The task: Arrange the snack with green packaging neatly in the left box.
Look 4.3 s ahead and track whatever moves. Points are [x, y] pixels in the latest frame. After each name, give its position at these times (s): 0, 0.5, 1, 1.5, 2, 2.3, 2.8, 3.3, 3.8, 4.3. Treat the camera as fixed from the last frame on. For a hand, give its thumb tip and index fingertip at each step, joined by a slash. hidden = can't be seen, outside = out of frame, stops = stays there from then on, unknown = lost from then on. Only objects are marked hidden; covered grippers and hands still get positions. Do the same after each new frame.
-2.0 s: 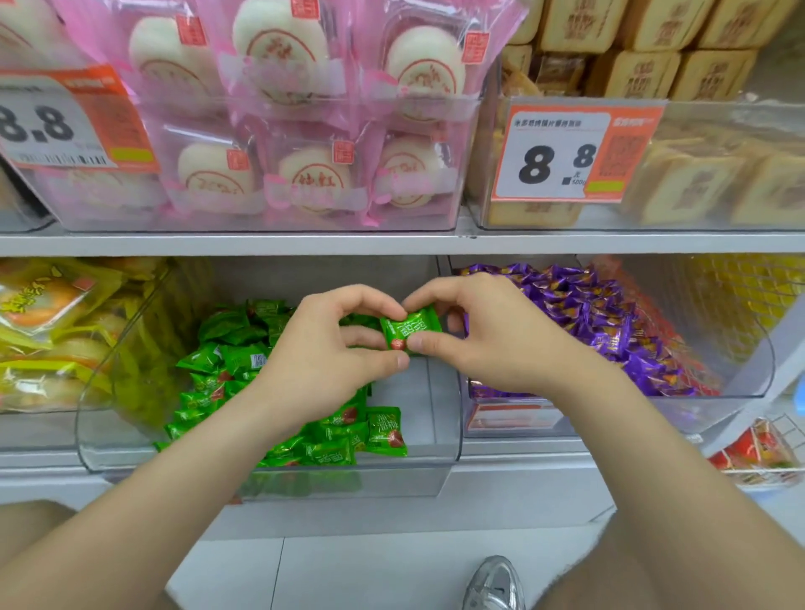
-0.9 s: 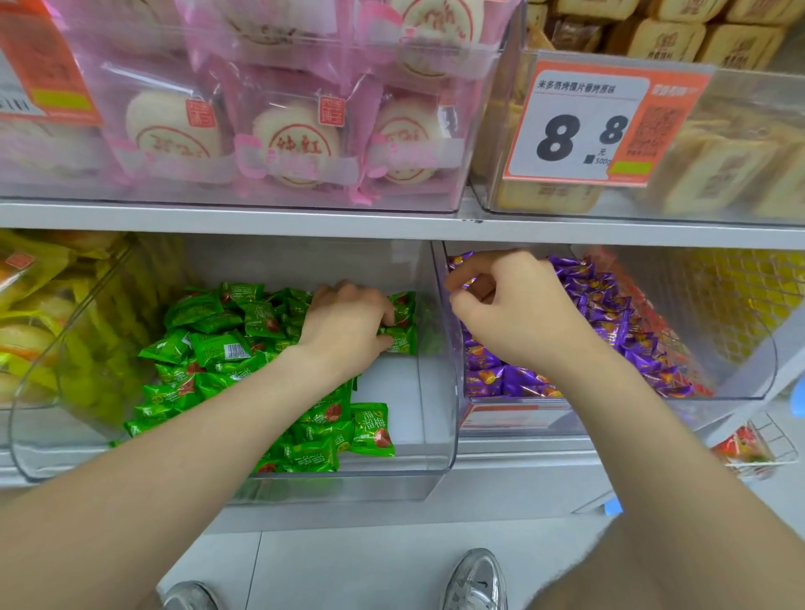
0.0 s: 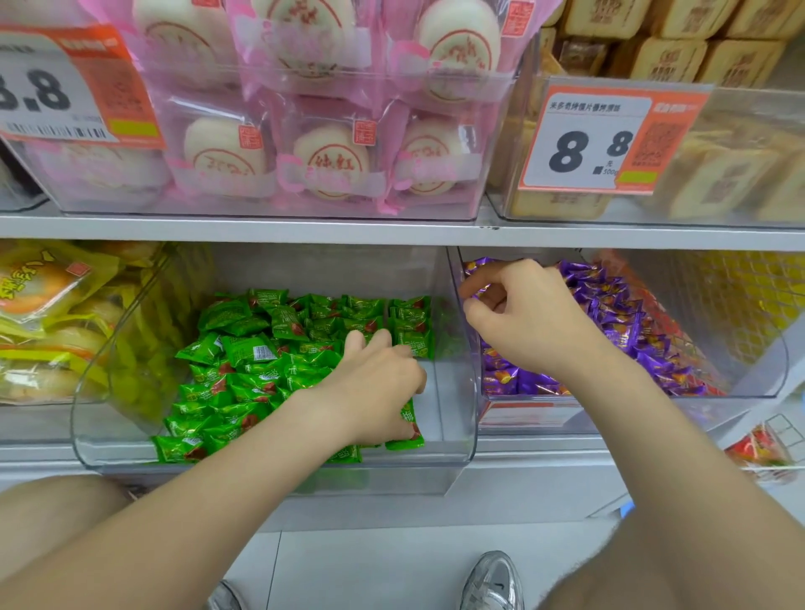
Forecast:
green candy packet: [406, 430] [418, 331] [409, 349] [417, 354] [420, 355] [410, 355] hidden hidden hidden hidden
green candy packet: [225, 316] [225, 316] [225, 316] [225, 316] [225, 316] [225, 316] [266, 328] [316, 342] [303, 329] [332, 345]
green candy packet: [250, 351] [250, 351] [250, 351] [250, 351] [250, 351] [250, 351] [254, 351] [257, 350] [260, 350] [304, 326]
left hand: [417, 425]/[407, 393] [430, 333]/[397, 318] [409, 349]/[408, 333] [410, 352]/[407, 338] [407, 349]/[406, 334] [373, 323]/[364, 315] [273, 330]/[284, 321] [295, 315]/[304, 330] [223, 359]/[269, 326] [332, 332]/[347, 324]
right hand: [471, 300]/[460, 299] [457, 305]/[439, 303] [444, 302]/[428, 291] [469, 290]/[445, 287] [467, 297]/[443, 296] [447, 309]/[430, 310] [374, 342]/[359, 346] [299, 362]/[313, 321] [334, 321]/[331, 329] [352, 349]/[358, 330]

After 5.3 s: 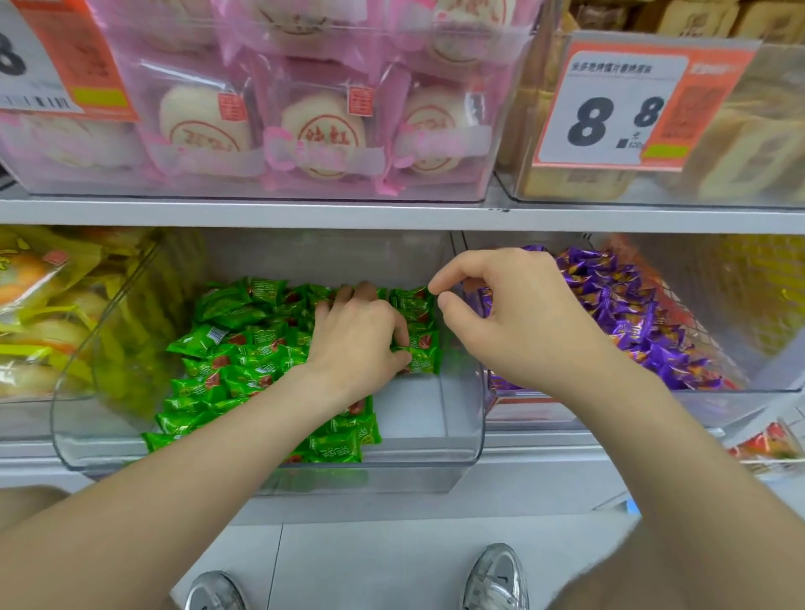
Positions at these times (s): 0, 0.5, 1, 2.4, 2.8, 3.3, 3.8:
green candy packet: hidden hidden [407, 327] [426, 370] [405, 387] stops
green candy packet: [223, 302] [223, 302] [223, 302] [223, 302] [223, 302] [264, 304] [312, 307]
green candy packet: [239, 318] [239, 318] [239, 318] [239, 318] [239, 318] [255, 309] [272, 299]
left hand: [412, 352]/[405, 341] [374, 344]/[410, 320] [408, 352]/[403, 286] [424, 363]/[415, 350] [418, 348]/[401, 337] [238, 329]/[245, 289] [304, 318]/[305, 284]
right hand: [446, 293]/[430, 290] [452, 295]/[429, 293] [394, 343]/[395, 309] [447, 289]/[434, 299] [432, 296]/[422, 303] [341, 334]/[335, 340] [344, 320]/[311, 279]

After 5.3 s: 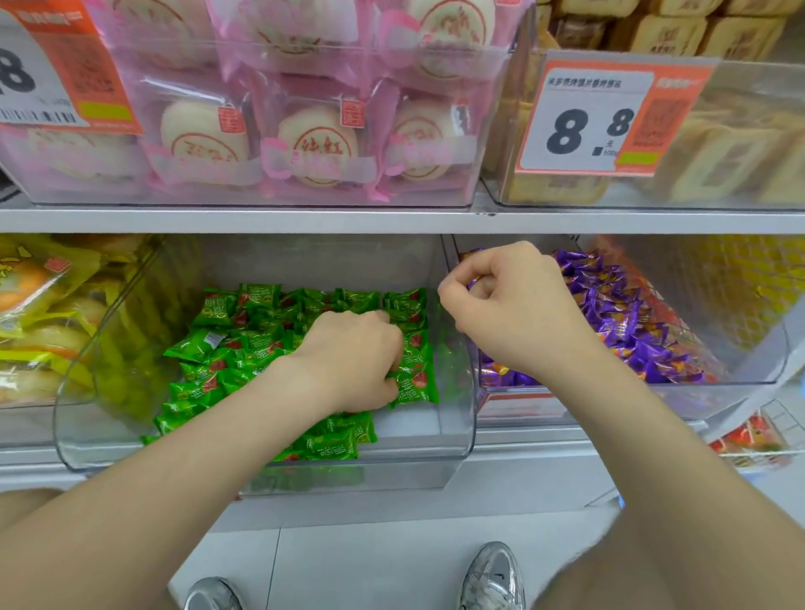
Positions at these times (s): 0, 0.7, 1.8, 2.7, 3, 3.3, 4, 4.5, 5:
green candy packet: [413, 384] [405, 398] hidden hidden hidden hidden hidden hidden hidden
green candy packet: hidden [381, 336] [410, 416] [411, 417] [411, 417] [411, 417] [411, 417] hidden hidden
green candy packet: [196, 346] [196, 346] [196, 346] [196, 346] [227, 345] [258, 345] [336, 343] [406, 412] [422, 424]
left hand: [392, 375]/[383, 371] [383, 353]/[408, 306] [411, 406]/[410, 384] [419, 377]/[400, 373] [253, 339]/[242, 323] [204, 342]/[220, 315] [340, 320]/[341, 302] [415, 415]/[411, 390] [423, 417]/[417, 394]
right hand: [454, 282]/[450, 303] [450, 288]/[440, 306] [436, 310]/[423, 310] [429, 312]/[415, 312] [352, 352]/[345, 359] [323, 351]/[317, 358] [352, 339]/[346, 322] [428, 312]/[414, 311] [436, 311]/[422, 311]

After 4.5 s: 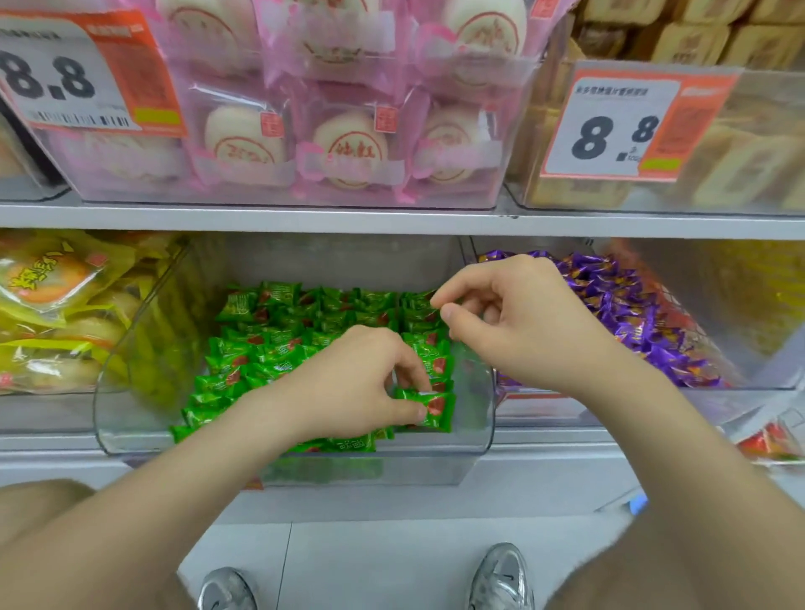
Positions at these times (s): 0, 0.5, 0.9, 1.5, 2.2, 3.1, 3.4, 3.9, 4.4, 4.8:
green candy packet: [425, 409] [439, 421] [440, 425] [434, 428] [434, 428] [434, 428] [434, 428] hidden hidden hidden
green candy packet: [240, 306] [240, 306] [240, 306] hidden hidden [402, 397] [428, 418] [435, 433] stops
green candy packet: [280, 296] [280, 296] [280, 296] [292, 294] [305, 292] [434, 332] [449, 337] [454, 321] stops
left hand: [434, 412]/[429, 387] [440, 414]/[434, 392] [445, 420]/[432, 397] [298, 288]/[271, 281] [289, 307]/[296, 278] [415, 419]/[415, 388] [435, 452]/[433, 402] [421, 445]/[437, 419] [419, 443]/[439, 407] [440, 447]/[431, 407]
right hand: [449, 311]/[436, 310] [457, 310]/[443, 310] [448, 315]/[433, 316] [366, 357]/[353, 356] [360, 341]/[348, 337] [453, 344]/[450, 328] [463, 345]/[462, 330] [466, 333]/[470, 317] [463, 335]/[464, 321] [462, 334]/[464, 320]

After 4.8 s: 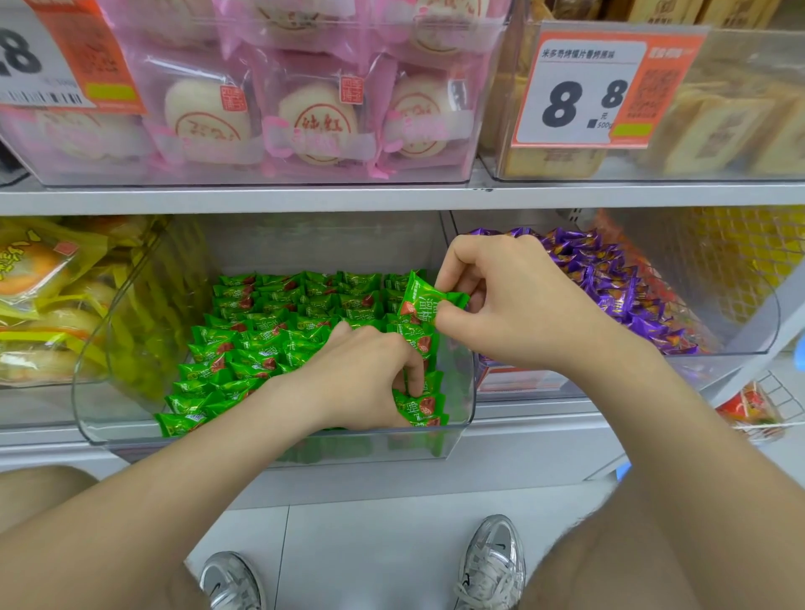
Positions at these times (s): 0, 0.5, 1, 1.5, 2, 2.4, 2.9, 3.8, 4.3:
green candy packet: [428, 299] [428, 300] [427, 300] [412, 365] [425, 413] [431, 414] [417, 417] stops
left hand: [425, 423]/[416, 385] [422, 413]/[407, 384] [422, 420]/[395, 391] [409, 370]/[410, 353] [403, 416]/[420, 411] [407, 419]/[419, 418] [408, 391]/[382, 402] [398, 406]/[396, 404] [342, 340]/[346, 299]
right hand: [442, 311]/[443, 297] [442, 310]/[443, 296] [444, 310]/[443, 297] [419, 359]/[415, 348] [420, 314]/[409, 319] [423, 315]/[407, 321] [423, 315]/[410, 321] [424, 314]/[407, 322] [434, 317]/[408, 316]

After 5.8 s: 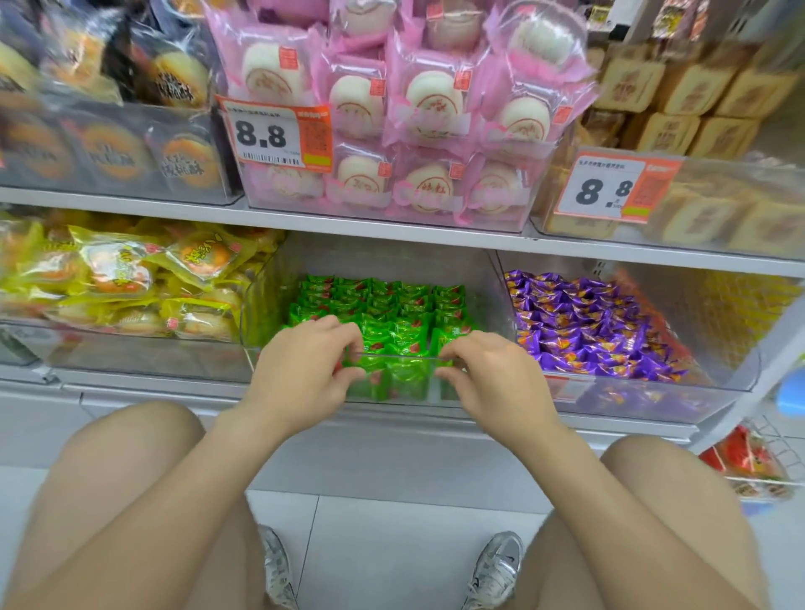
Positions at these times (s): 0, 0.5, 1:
left hand: [363, 375]/[354, 362] [366, 364]/[363, 352] [368, 363]/[380, 357]
right hand: [441, 374]/[448, 363] [436, 346]/[443, 335] [490, 319]/[493, 313]

